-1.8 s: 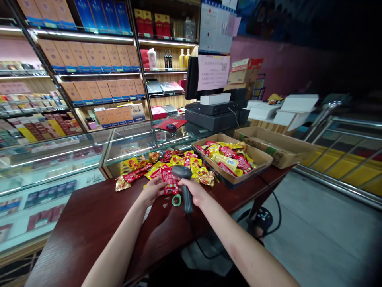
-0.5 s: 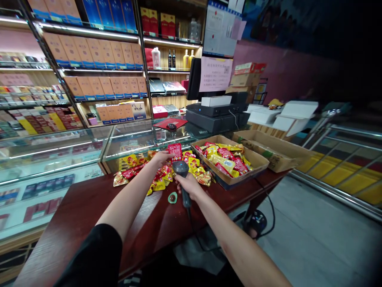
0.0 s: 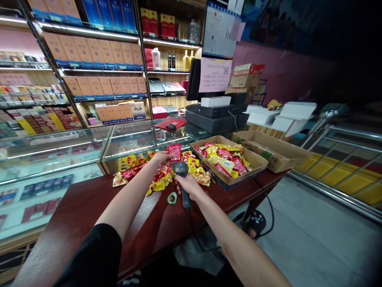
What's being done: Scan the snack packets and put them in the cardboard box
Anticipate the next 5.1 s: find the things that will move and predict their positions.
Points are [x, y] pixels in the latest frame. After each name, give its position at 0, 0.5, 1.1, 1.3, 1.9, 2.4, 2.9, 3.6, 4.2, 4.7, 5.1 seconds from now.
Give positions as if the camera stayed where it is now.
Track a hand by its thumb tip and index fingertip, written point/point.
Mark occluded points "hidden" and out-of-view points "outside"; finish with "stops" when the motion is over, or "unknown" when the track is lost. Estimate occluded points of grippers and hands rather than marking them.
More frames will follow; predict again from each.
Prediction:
dark gray barcode scanner: [182, 176] [184, 176] [216, 148] [233, 135] [202, 152] [176, 170] [171, 168] [185, 166] [174, 184] stops
red snack packet: [174, 153] [174, 153] [199, 147] [216, 138] hidden hidden hidden hidden hidden hidden hidden
red snack packet: hidden hidden hidden hidden [165, 167] [160, 168] [161, 158] [165, 161] stops
left hand: [177, 154]/[173, 153] [175, 152]/[173, 153] [197, 145]/[198, 146] [210, 131]/[213, 135] [179, 152]/[179, 151] [160, 172]/[160, 167] [162, 168]/[162, 165] [166, 164]/[166, 164] [167, 160]/[167, 160] stops
right hand: [174, 177]/[176, 181] [176, 177]/[177, 178] [210, 145]/[211, 144] [227, 133]/[228, 132] [197, 149]/[195, 147] [171, 168]/[171, 168] [165, 165]/[166, 164] [175, 166]/[176, 167] [167, 189]/[169, 191] stops

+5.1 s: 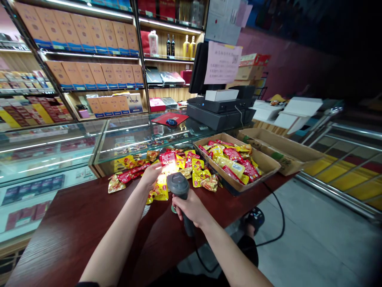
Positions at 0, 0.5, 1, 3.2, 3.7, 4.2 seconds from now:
dark gray barcode scanner: [181, 194] [196, 177] [255, 143] [193, 173] [192, 179] [186, 188]
red snack packet: [168, 162] [180, 170] [238, 144] hidden hidden hidden
yellow snack packet: hidden hidden hidden [178, 169] [172, 158] [172, 154]
left hand: [169, 167]/[169, 164] [179, 171]/[178, 171] [230, 137]/[233, 139] [179, 165]/[175, 166] [174, 155]/[168, 155] [175, 150]/[169, 152]
right hand: [173, 199]/[174, 203] [190, 178]/[189, 175] [246, 139]/[250, 140] [184, 170]/[186, 170] [182, 176]/[181, 176] [176, 192]/[178, 194]

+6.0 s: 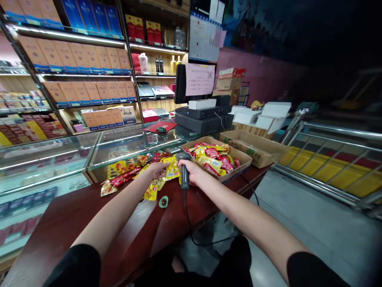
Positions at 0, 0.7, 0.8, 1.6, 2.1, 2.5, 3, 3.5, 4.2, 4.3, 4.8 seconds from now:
dark gray barcode scanner: [184, 167] [230, 138] [233, 138] [169, 170] [161, 174] [170, 168] [176, 173] [168, 181] [168, 182] [168, 182] [174, 167]
yellow snack packet: [171, 167] [215, 143] [214, 143] hidden hidden hidden hidden hidden hidden hidden hidden
pale gold snack packet: hidden hidden hidden [152, 172] [149, 177] [160, 166] [159, 163] [157, 159] [157, 160] [157, 160] [161, 167]
left hand: [171, 164]/[168, 164] [210, 136]/[211, 138] [208, 137]/[207, 139] [142, 167]/[145, 168] [148, 173]/[145, 171] [161, 166]/[159, 166] [161, 162]/[155, 162] [161, 158]/[155, 158] [161, 159]/[154, 159] [160, 159]/[154, 159] [163, 164]/[157, 165]
right hand: [178, 165]/[180, 165] [224, 136]/[226, 135] [226, 136]/[228, 134] [163, 171]/[163, 169] [157, 178]/[155, 176] [164, 169]/[162, 167] [169, 173]/[169, 171] [160, 183]/[162, 185] [159, 185]/[162, 188] [159, 185]/[162, 188] [167, 165]/[167, 164]

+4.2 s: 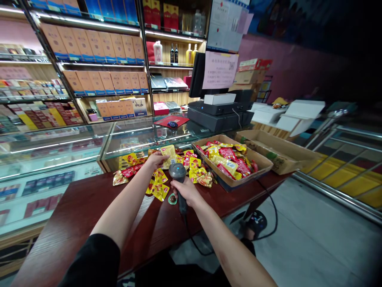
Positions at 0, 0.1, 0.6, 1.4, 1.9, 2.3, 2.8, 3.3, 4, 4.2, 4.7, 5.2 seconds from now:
dark gray barcode scanner: [179, 180] [179, 180] [186, 165] [260, 145] [235, 150] [181, 170] [171, 180] [176, 177] [188, 176] [187, 182] [184, 179] [184, 179]
pale gold snack packet: [168, 156] [168, 156] [172, 163] [240, 150] hidden hidden hidden hidden hidden hidden hidden hidden
yellow snack packet: [152, 187] [152, 187] [152, 187] [152, 187] [152, 187] [152, 187] [152, 187] [160, 181] [172, 162] [176, 160] [175, 156] [174, 156]
left hand: [172, 155]/[165, 154] [172, 154]/[165, 154] [174, 161]/[167, 160] [227, 137]/[232, 146] [206, 143]/[211, 150] [152, 161]/[158, 166] [142, 184]/[147, 188] [160, 180]/[160, 175] [173, 162]/[172, 160] [178, 161]/[176, 158] [179, 157]/[175, 155] [177, 155]/[174, 155]
right hand: [170, 182]/[173, 186] [170, 182]/[173, 185] [179, 162]/[179, 161] [250, 142]/[253, 142] [226, 148]/[227, 146] [173, 170]/[173, 168] [163, 181]/[165, 179] [169, 177]/[167, 174] [180, 176]/[179, 174] [179, 184]/[178, 184] [177, 182]/[178, 184] [175, 181]/[178, 183]

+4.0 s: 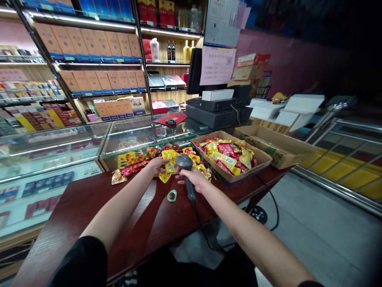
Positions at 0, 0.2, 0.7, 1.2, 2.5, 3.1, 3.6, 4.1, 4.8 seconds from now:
dark gray barcode scanner: [186, 172] [185, 179] [183, 176] [182, 176] hidden [188, 155] [171, 167] [170, 168] [173, 172]
yellow snack packet: [170, 159] [174, 157] [174, 154] [173, 153] [213, 139] hidden hidden hidden hidden
yellow snack packet: [164, 176] [164, 176] [164, 176] [164, 176] [164, 176] [164, 176] [164, 176] [158, 174] [157, 173]
left hand: [171, 159]/[170, 157] [177, 158]/[174, 156] [177, 154]/[174, 153] [175, 153]/[172, 152] [207, 125]/[208, 131] [159, 146]/[162, 151] [149, 168]/[153, 173] [152, 168]/[158, 173] [157, 174]/[158, 171]
right hand: [179, 173]/[177, 171] [178, 181]/[177, 181] [176, 178]/[177, 181] [174, 178]/[176, 180] unknown

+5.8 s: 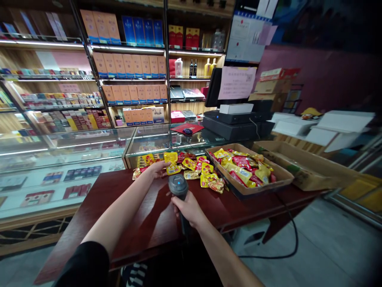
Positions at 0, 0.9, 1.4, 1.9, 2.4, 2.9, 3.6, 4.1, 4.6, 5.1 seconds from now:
dark gray barcode scanner: [180, 195] [190, 173] [234, 147] [259, 143] [200, 156] [179, 165] [193, 175] [192, 170] [189, 170] [185, 172]
yellow snack packet: [172, 163] [175, 166] [217, 150] hidden hidden hidden hidden hidden hidden hidden
yellow snack packet: hidden hidden hidden hidden hidden [169, 165] [179, 175] [180, 168] [178, 157] [179, 154]
yellow and gold snack packet: hidden hidden [192, 175] [192, 175] [192, 175] [188, 178] [180, 182] [179, 179] stops
left hand: [172, 164]/[171, 162] [175, 165]/[176, 164] [212, 143]/[214, 144] [228, 138]/[229, 141] [173, 149]/[174, 151] [166, 165]/[167, 162] [177, 178]/[177, 175] [181, 168]/[177, 167] [179, 156]/[177, 156] [180, 153]/[177, 153]
right hand: [172, 199]/[173, 201] [184, 175]/[184, 173] [227, 144]/[227, 144] [251, 141]/[252, 140] [194, 155]/[193, 153] [173, 165]/[173, 164] [187, 175]/[185, 171] [188, 173]/[185, 169] [182, 171]/[182, 170] [178, 172]/[179, 175]

